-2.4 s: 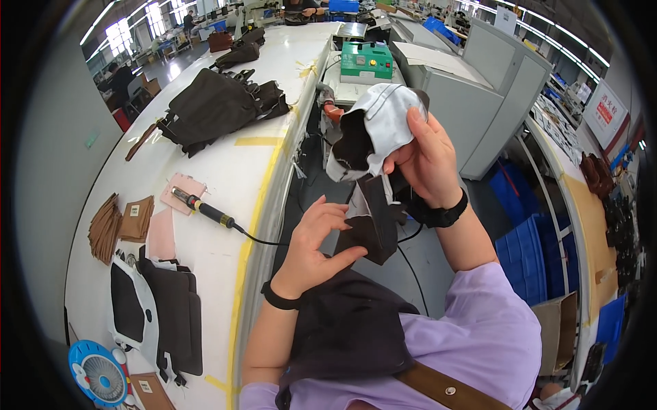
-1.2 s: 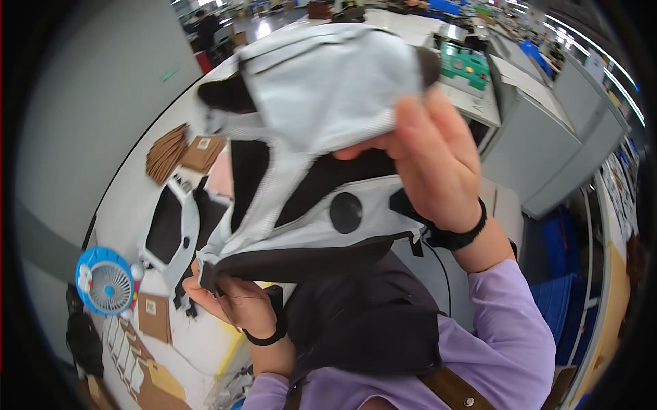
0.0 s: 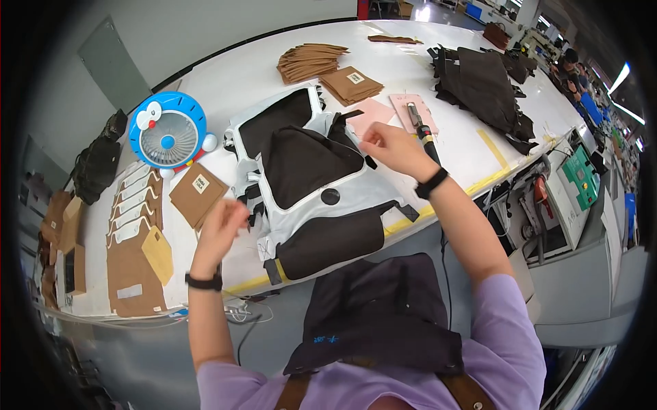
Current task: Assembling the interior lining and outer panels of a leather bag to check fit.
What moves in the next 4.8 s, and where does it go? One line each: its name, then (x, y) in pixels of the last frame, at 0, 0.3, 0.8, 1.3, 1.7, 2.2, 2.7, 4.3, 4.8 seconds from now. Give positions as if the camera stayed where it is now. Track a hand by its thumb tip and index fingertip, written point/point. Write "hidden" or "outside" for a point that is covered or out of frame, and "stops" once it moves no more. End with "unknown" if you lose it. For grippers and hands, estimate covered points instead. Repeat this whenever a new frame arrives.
dark bag shell with pale grey lining: (326, 197) (316, 197) (306, 194) (250, 134) (284, 144) (349, 154) stops
dark bag shell with pale grey lining: (478, 87) (478, 87) (478, 87) (478, 87) (478, 87) (478, 87) (474, 87) (491, 81) (287, 180)
left hand: (247, 214)/(246, 208) (265, 181)/(253, 177) (239, 210)/(227, 177) (189, 183)/(176, 136) (236, 140)/(217, 126) (245, 156)/(233, 140) (293, 210)/(282, 175) (417, 98)/(436, 77) (232, 112)/(256, 119)
right hand: (361, 152)/(369, 148) (344, 128)/(346, 123) (391, 132)/(368, 115) (369, 59)/(349, 69) (316, 98)/(321, 86) (394, 87)/(397, 70) (501, 115)/(512, 117) (571, 41)/(548, 22) (339, 163)/(337, 150)

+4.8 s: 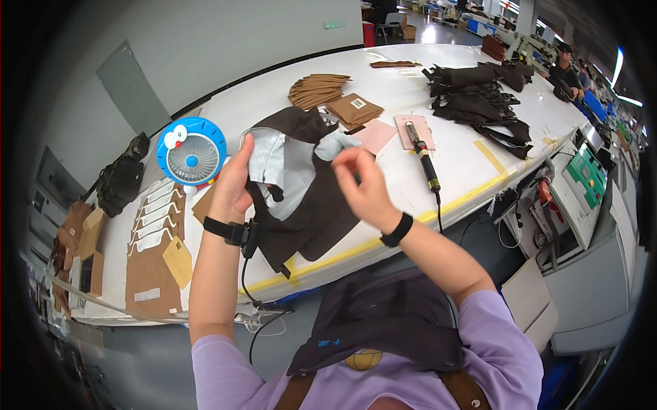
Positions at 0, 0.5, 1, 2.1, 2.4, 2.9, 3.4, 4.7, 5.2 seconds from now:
dark bag shell with pale grey lining: (296, 190) (283, 191) (286, 196) (345, 244) (329, 265) (349, 265) (351, 286) (250, 184) (351, 163)
left hand: (249, 132)/(269, 138) (233, 148)/(247, 146) (233, 171)/(234, 163) (303, 269)/(306, 249) (254, 246)/(272, 248) (298, 290)/(291, 274) (235, 285)/(250, 262) (281, 314)/(268, 262) (322, 257)/(315, 254)
right hand: (338, 172)/(336, 161) (330, 209)/(332, 203) (333, 231)/(315, 201) (321, 245)/(322, 228) (372, 358)/(367, 322) (384, 315)/(367, 310) (397, 234)/(392, 250) (286, 110)/(271, 50) (388, 83)/(367, 17)

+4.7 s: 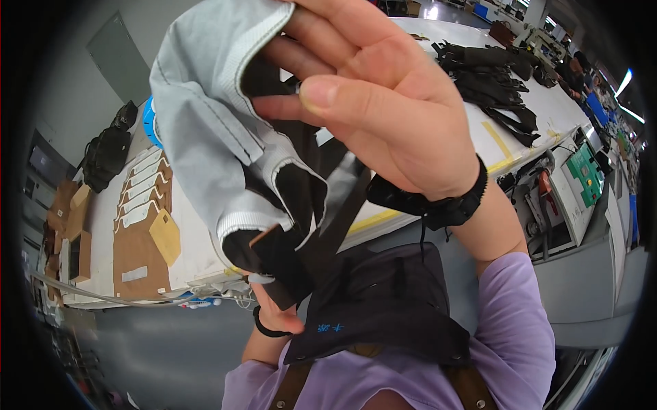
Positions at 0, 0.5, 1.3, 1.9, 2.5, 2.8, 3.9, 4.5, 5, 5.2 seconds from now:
dark bag shell with pale grey lining: (246, 154) (369, 133) (297, 143) (288, 143) (297, 150) (291, 149) (329, 125) stops
dark bag shell with pale grey lining: (474, 57) (474, 57) (474, 57) (474, 57) (474, 57) (474, 57) (472, 54) (484, 48) (528, 51) (548, 59)
dark bag shell with pale grey lining: hidden hidden hidden hidden hidden hidden hidden (475, 48) (512, 60) (529, 67)
left hand: (282, 306)/(263, 245) (322, 238)/(315, 234) (250, 178)/(245, 160) (241, 166)/(233, 175) (238, 194)/(236, 185) (248, 157)/(238, 160) (276, 167)/(272, 135) (281, 176)/(271, 140) (275, 160)/(267, 135) (375, 114)/(373, 108)
right hand: (314, 52)/outside (428, 44)/outside (352, 102)/(336, 92) (357, 97)/(347, 93) (368, 135)/(360, 127) (298, 106)/(304, 97) (442, 59)/(444, 52) (497, 48)/(495, 45) (550, 55)/(556, 52) (572, 63)/(579, 60)

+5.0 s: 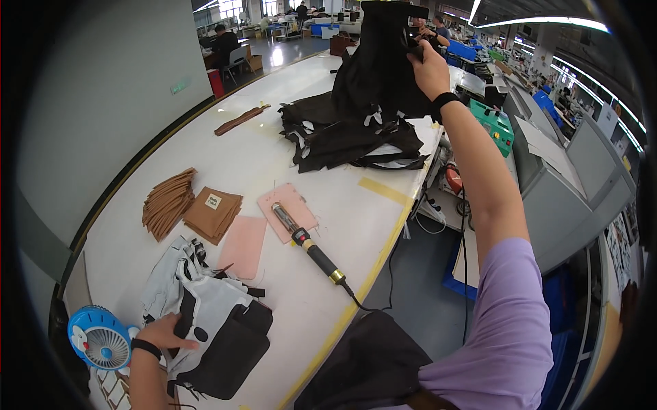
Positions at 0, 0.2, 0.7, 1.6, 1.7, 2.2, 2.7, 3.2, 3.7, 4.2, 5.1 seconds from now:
dark bag shell with pale grey lining: (382, 61) (416, 61) (433, 179) outside outside hidden hidden outside outside outside outside
dark bag shell with pale grey lining: (368, 87) (391, 90) (381, 156) (205, 362) stops
left hand: (195, 347)/(174, 316) (242, 289)/(237, 275) (356, 238)/(293, 185) (158, 390)/(139, 376) (172, 404)/(148, 392) (230, 387)/(198, 369) (209, 391)/(194, 380) outside outside/(331, 409) (323, 408)/(307, 387) outside
right hand: (412, 53)/(418, 45) (446, 51)/(454, 40) (538, 233)/(555, 203) (202, 353)/(206, 329) (191, 364)/(193, 358) unknown

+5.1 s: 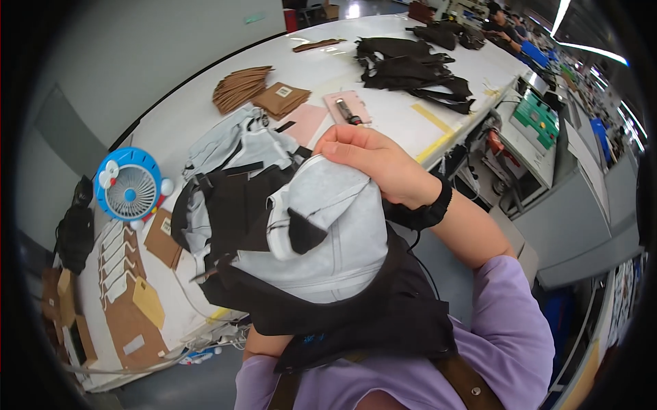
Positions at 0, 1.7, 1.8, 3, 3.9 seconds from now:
dark bag shell with pale grey lining: (318, 241) (199, 228) (197, 230) (191, 239) (204, 200)
left hand: (213, 315)/(217, 299) (219, 212)/(181, 173) unknown
right hand: (327, 145)/(320, 156) (269, 272)/(250, 240) (267, 267)/(255, 238) (232, 263)/(219, 262) (257, 226)/(244, 228)

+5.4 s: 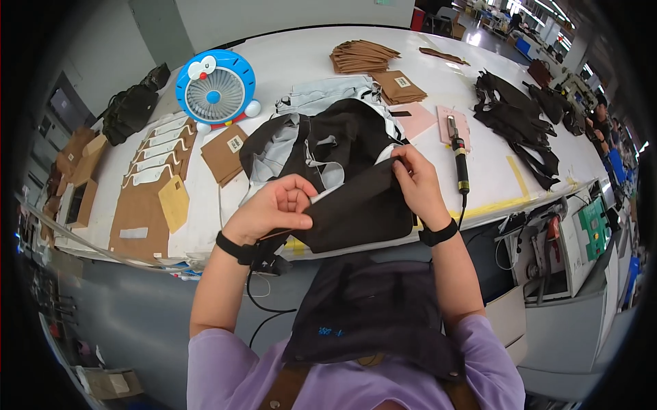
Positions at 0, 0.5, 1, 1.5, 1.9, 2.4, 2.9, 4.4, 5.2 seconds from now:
dark bag shell with pale grey lining: (349, 184) (338, 186) (337, 187) (340, 192) (348, 202) (353, 191) (344, 185) (366, 213) (325, 132)
dark bag shell with pale grey lining: (272, 152) (272, 152) (272, 152) (272, 152) (272, 152) (272, 152) (272, 152) (241, 219) (212, 210)
left hand: (306, 213)/(309, 189) (295, 234)/(287, 221) (302, 140)/(295, 146) (264, 167)/(263, 173) (259, 236)/(227, 194) (273, 182)/(281, 175) (260, 130)/(274, 132) (201, 185)/(206, 172) (221, 242)/(219, 207)
right hand: (396, 163)/(395, 157) (392, 220)/(392, 213) (378, 148)/(378, 142) (408, 176)/(396, 168) (448, 200)/(445, 178) (422, 186)/(415, 157) (417, 118)/(408, 101) (498, 91)/(484, 62) (342, 73)/(343, 62)

